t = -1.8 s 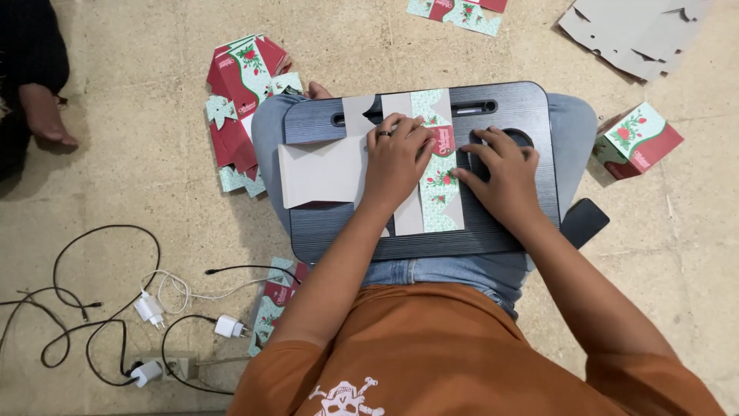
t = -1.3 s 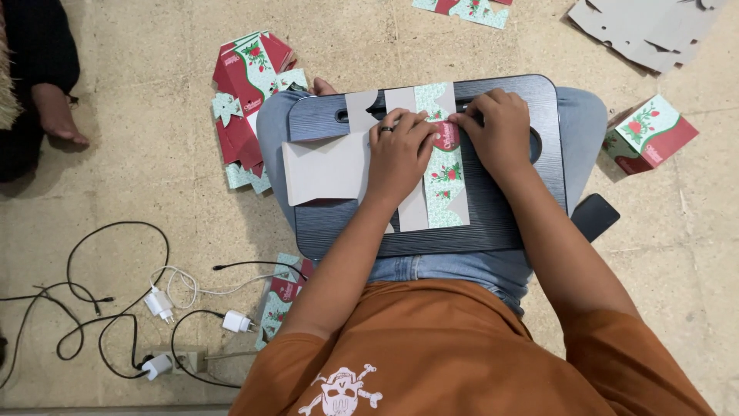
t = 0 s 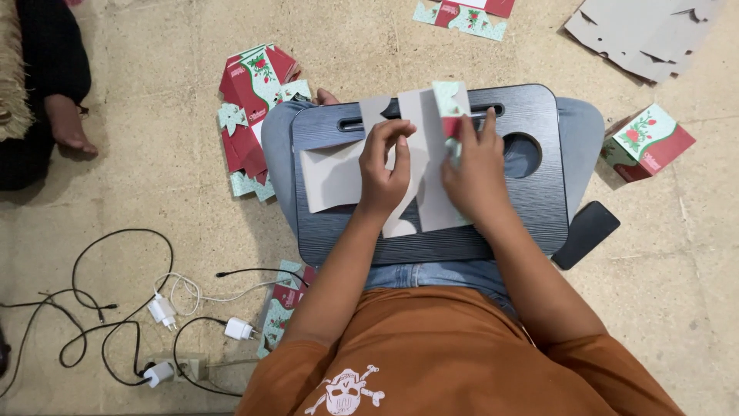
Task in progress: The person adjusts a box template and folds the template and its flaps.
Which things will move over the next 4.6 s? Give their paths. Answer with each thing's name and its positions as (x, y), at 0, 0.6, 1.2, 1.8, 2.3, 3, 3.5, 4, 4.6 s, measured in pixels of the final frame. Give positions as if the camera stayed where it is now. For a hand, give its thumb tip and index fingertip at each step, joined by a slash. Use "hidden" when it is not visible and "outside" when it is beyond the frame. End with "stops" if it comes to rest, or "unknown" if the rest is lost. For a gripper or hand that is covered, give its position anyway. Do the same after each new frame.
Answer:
red and mint floral cardboard box template: (398, 162) (444, 149) (395, 151) (405, 163) (416, 165) (416, 168) stops
left hand: (398, 137)/(407, 124) (406, 181)/(409, 157) (352, 134)/(390, 132) (331, 136)/(336, 116) (437, 143)/(437, 114) stops
right hand: (448, 161)/(464, 116) (512, 125)/(508, 89) (449, 146)/(428, 133) (445, 175)/(429, 170) (458, 165)/(452, 159) (455, 102)/(461, 101) (468, 178)/(472, 178) (458, 96)/(463, 96) (464, 186)/(480, 179)

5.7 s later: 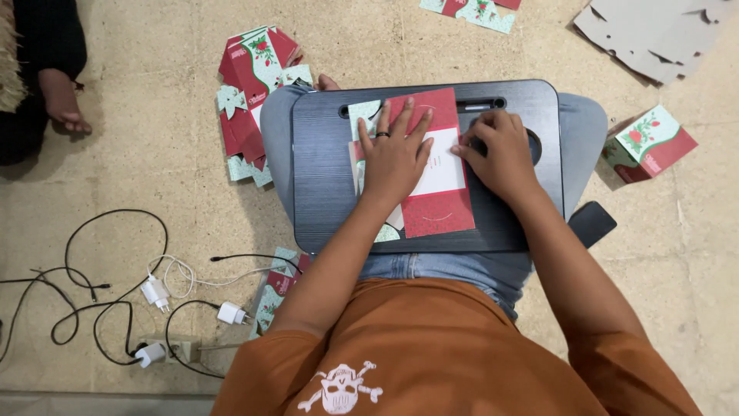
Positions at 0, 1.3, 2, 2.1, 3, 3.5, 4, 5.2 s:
red and mint floral cardboard box template: (410, 165) (408, 159) (423, 144) (434, 139) (406, 168) (426, 188) (434, 173) (389, 162)
left hand: (432, 143)/(433, 117) (344, 183)/(333, 157) (390, 136)/(400, 132) (398, 134)/(400, 127) (360, 181)/(367, 144) (380, 196)/(389, 145) (372, 177)/(369, 142) (392, 135)/(399, 105)
right hand: (460, 152)/(468, 146) (454, 111)/(439, 93) (467, 112)/(466, 73) (491, 112)/(492, 60) (520, 95)/(478, 97) (458, 130)/(463, 128) (519, 98)/(496, 124) (458, 134)/(459, 111)

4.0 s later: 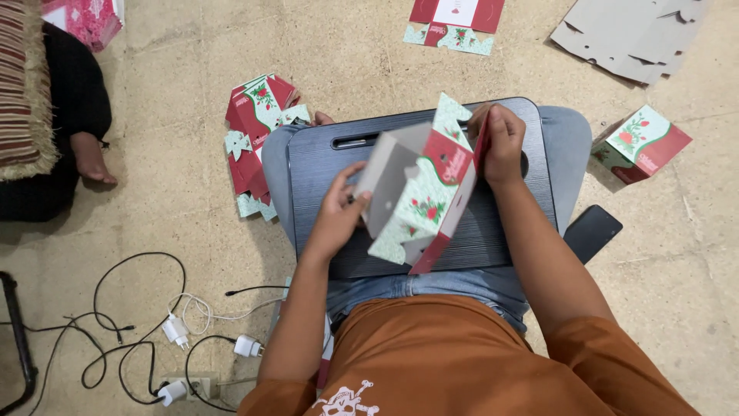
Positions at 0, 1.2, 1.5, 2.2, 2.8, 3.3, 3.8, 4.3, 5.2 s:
red and mint floral cardboard box template: (425, 185) (382, 179) (374, 170) (373, 171) (371, 174) stops
left hand: (368, 195)/(362, 162) (383, 154)/(386, 126) (415, 147)/(402, 120) (437, 166)/(444, 158) (440, 163)/(444, 154) (441, 160)/(444, 155) (443, 161)/(446, 156) (442, 166)/(442, 152) (430, 164)/(437, 149)
right hand: (496, 108)/(479, 134) (445, 146)/(443, 126) (467, 107)/(468, 104) (444, 213)/(447, 177) (454, 162)/(450, 153) (447, 148)/(482, 138) (472, 144)/(474, 135) (473, 148)/(484, 145) (475, 144)/(489, 141)

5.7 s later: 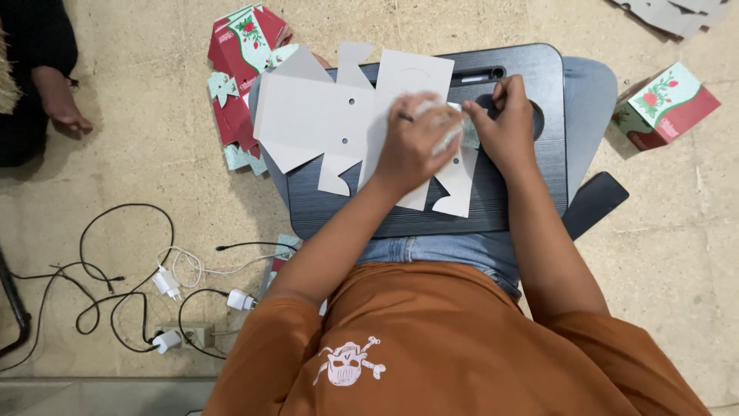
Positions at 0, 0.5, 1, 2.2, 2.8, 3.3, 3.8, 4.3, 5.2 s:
red and mint floral cardboard box template: (369, 127) (374, 122) (372, 111) (370, 122) (367, 124) (366, 122) (389, 126) (387, 123) (369, 130)
left hand: (462, 139)/(467, 126) (510, 279)/(501, 275) (518, 235)/(534, 223) (449, 107)/(458, 91) (459, 131)/(454, 96) (461, 135)/(451, 93) (452, 116)/(449, 94) (451, 118)/(450, 94) (446, 116)/(448, 94)
right hand: (467, 103)/(498, 100) (470, 95)/(471, 85) (461, 101)/(464, 90) (477, 203)/(474, 162) (469, 146)/(492, 122) (445, 157)/(485, 114) (480, 153)/(492, 112) (445, 158)/(493, 98) (465, 153)/(497, 93)

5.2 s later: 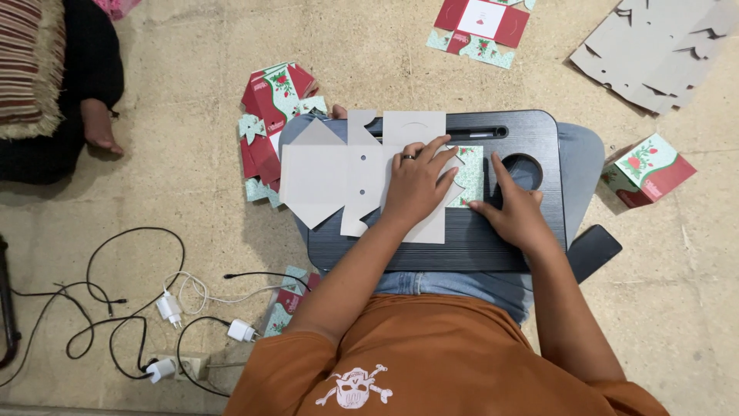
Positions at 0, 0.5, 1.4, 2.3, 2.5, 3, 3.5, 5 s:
left hand: (454, 169)/(456, 150) (454, 170)/(456, 150) (456, 172)/(459, 152) (413, 136)/(391, 103) (409, 134)/(390, 98) (384, 129)/(407, 131) (414, 146)/(416, 142) (405, 144)/(407, 134)
right hand: (470, 202)/(498, 152) (451, 208)/(496, 157) (471, 202)/(490, 158) (476, 188)/(494, 158) (473, 182)/(474, 160) (450, 129)/(449, 118) (449, 142)/(446, 136) (431, 141)/(442, 118)

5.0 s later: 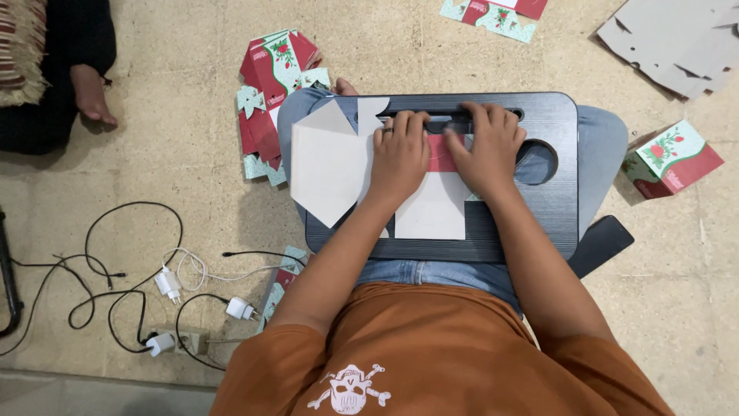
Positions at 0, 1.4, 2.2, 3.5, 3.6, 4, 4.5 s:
red and mint floral cardboard box template: (390, 169) (398, 170) (402, 173) (424, 162) (439, 162) (447, 159) (445, 164)
left hand: (423, 136)/(426, 125) (415, 140)/(426, 150) (433, 163)/(429, 159) (448, 198)/(461, 159) (460, 188)/(475, 157) (435, 112)/(412, 71) (415, 115)/(431, 106)
right hand: (451, 133)/(464, 108) (453, 242)/(457, 208) (460, 195)/(470, 195) (477, 174)/(482, 171) (475, 164)/(479, 161) (467, 153)/(467, 153) (454, 132)/(451, 126)

